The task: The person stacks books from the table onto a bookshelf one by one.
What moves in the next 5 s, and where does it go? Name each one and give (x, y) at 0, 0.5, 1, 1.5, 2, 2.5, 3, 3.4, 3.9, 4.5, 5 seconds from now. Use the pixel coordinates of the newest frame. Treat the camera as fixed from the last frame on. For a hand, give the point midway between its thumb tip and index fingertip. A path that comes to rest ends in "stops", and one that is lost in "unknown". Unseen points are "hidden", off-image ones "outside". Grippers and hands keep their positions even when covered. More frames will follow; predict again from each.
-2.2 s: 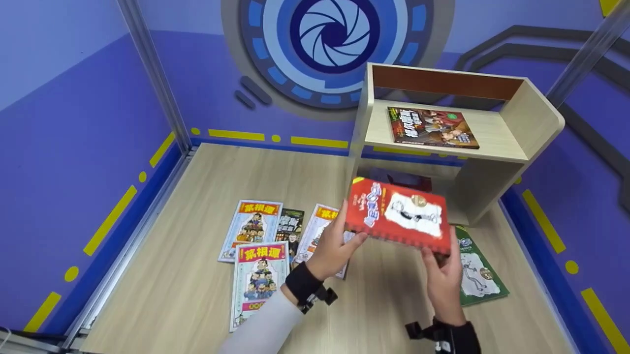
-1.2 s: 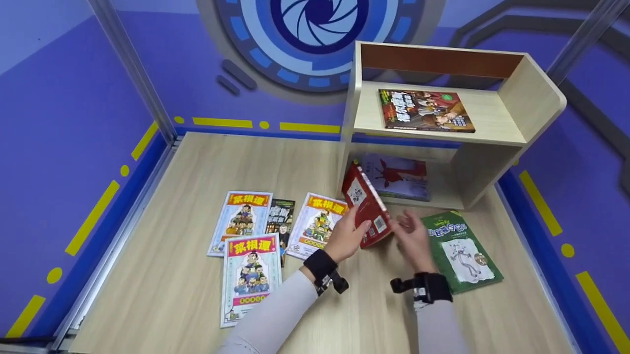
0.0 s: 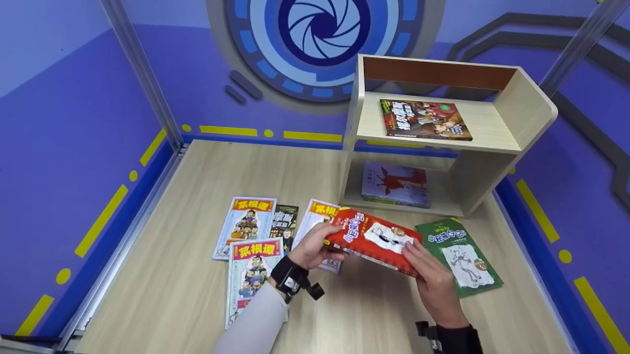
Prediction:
red book with white cartoon panel: (376, 239) (381, 230) (396, 213) (425, 165) (438, 104) (428, 115) stops
white comic book with pink title banner: (255, 278) (255, 278) (255, 278) (255, 278) (255, 278) (255, 278) (255, 278) (255, 278) (255, 278) (250, 285) (258, 293)
left hand: (345, 227) (347, 218) (351, 201) (390, 164) (407, 112) (410, 134) (390, 231) (372, 260) (313, 277) (242, 290) (251, 291)
right hand: (411, 260) (422, 247) (436, 234) (473, 186) (480, 123) (471, 152) (449, 207) (387, 243) (327, 269) (294, 285) (294, 286)

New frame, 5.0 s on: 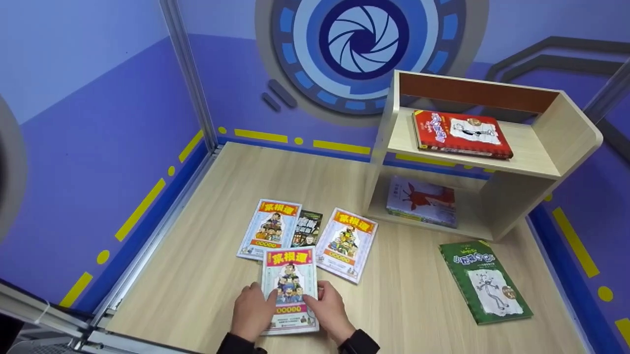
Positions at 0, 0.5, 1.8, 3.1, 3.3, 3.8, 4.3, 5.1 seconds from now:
white comic book with pink title banner: (289, 289) (325, 283) (387, 269) (421, 234) (426, 216) (435, 185) (428, 199) (423, 199)
left hand: (271, 292) (304, 278) (358, 252) (388, 234) (394, 220) (407, 192) (404, 196) (383, 254)
right hand: (313, 292) (345, 280) (423, 271) (450, 254) (454, 238) (464, 208) (467, 221) (411, 262)

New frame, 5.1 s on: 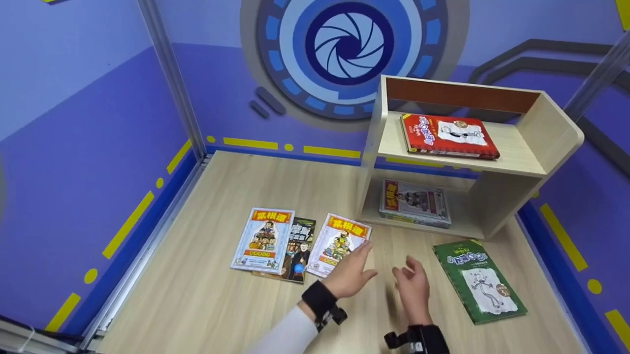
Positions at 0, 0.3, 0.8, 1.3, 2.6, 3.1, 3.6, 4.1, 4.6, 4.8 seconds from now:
white comic book with orange banner and yellow-green figures: (339, 245) (339, 245) (340, 249) (339, 246) (366, 303) (373, 290) (383, 283) (399, 265) (411, 249) (413, 239)
left hand: (378, 259) (363, 272) (335, 262) (335, 268) (347, 273) (346, 263) (352, 267) (360, 260) (372, 251) (377, 245)
right hand: (406, 265) (381, 275) (368, 267) (361, 266) (397, 298) (425, 276) (412, 287) (434, 284) (445, 268) (448, 259)

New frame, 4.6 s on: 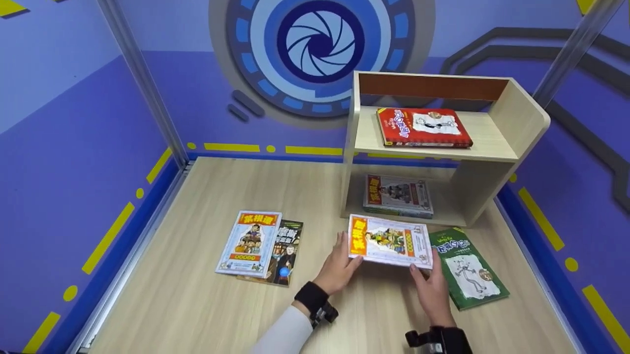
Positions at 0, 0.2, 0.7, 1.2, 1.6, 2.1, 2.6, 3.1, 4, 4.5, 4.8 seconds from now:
white comic book with orange banner and yellow-green figures: (390, 241) (393, 232) (404, 201) (406, 179) (400, 194) stops
pale blue-white comic book with orange banner: (250, 243) (250, 243) (250, 243) (250, 243) (250, 243) (250, 243) (250, 243) (250, 243) (252, 242) (258, 249) (268, 252)
left hand: (356, 246) (361, 240) (377, 209) (379, 198) (377, 204) (379, 242) (367, 259) (333, 254) (236, 251) (239, 257) (248, 261)
right hand: (428, 258) (430, 248) (438, 216) (439, 195) (434, 215) (422, 242) (387, 263) (345, 258) (280, 251) (271, 259) (287, 256)

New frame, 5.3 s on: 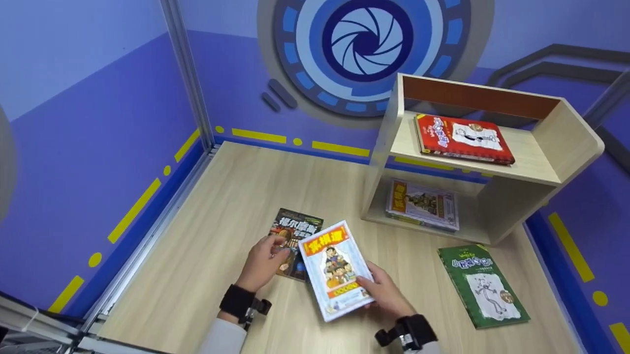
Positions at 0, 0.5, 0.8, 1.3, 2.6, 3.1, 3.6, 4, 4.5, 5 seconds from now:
pale blue-white comic book with orange banner: (337, 270) (355, 292) (361, 277) (373, 277) (447, 204) (474, 153) (465, 136) stops
left hand: (292, 248) (339, 266) (340, 257) (346, 266) (404, 205) (436, 157) (437, 139) (429, 159) (401, 221) (387, 256)
right hand: (358, 272) (377, 284) (400, 269) (408, 279) (494, 238) (527, 181) (522, 154) (498, 182) (448, 233) (418, 272)

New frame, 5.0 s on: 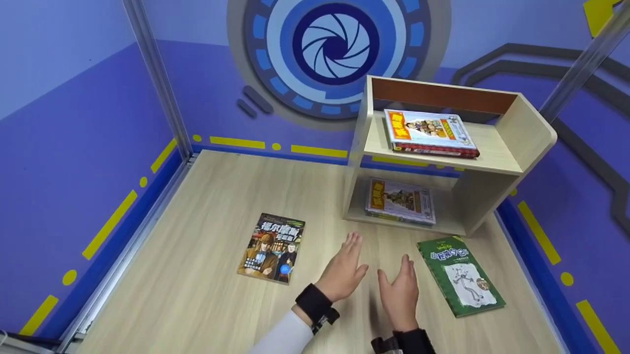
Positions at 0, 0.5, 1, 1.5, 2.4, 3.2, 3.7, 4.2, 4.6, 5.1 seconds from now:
dark detective comic book: (272, 248) (272, 248) (274, 247) (278, 249) (315, 263) (345, 304) (355, 277) (366, 280) (381, 260) (403, 235)
left hand: (366, 252) (305, 254) (256, 262) (265, 264) (279, 253) (323, 279) (327, 266) (336, 268) (346, 252) (374, 234)
right hand: (397, 266) (338, 269) (305, 260) (297, 262) (343, 272) (371, 293) (384, 277) (393, 283) (413, 277) (432, 256)

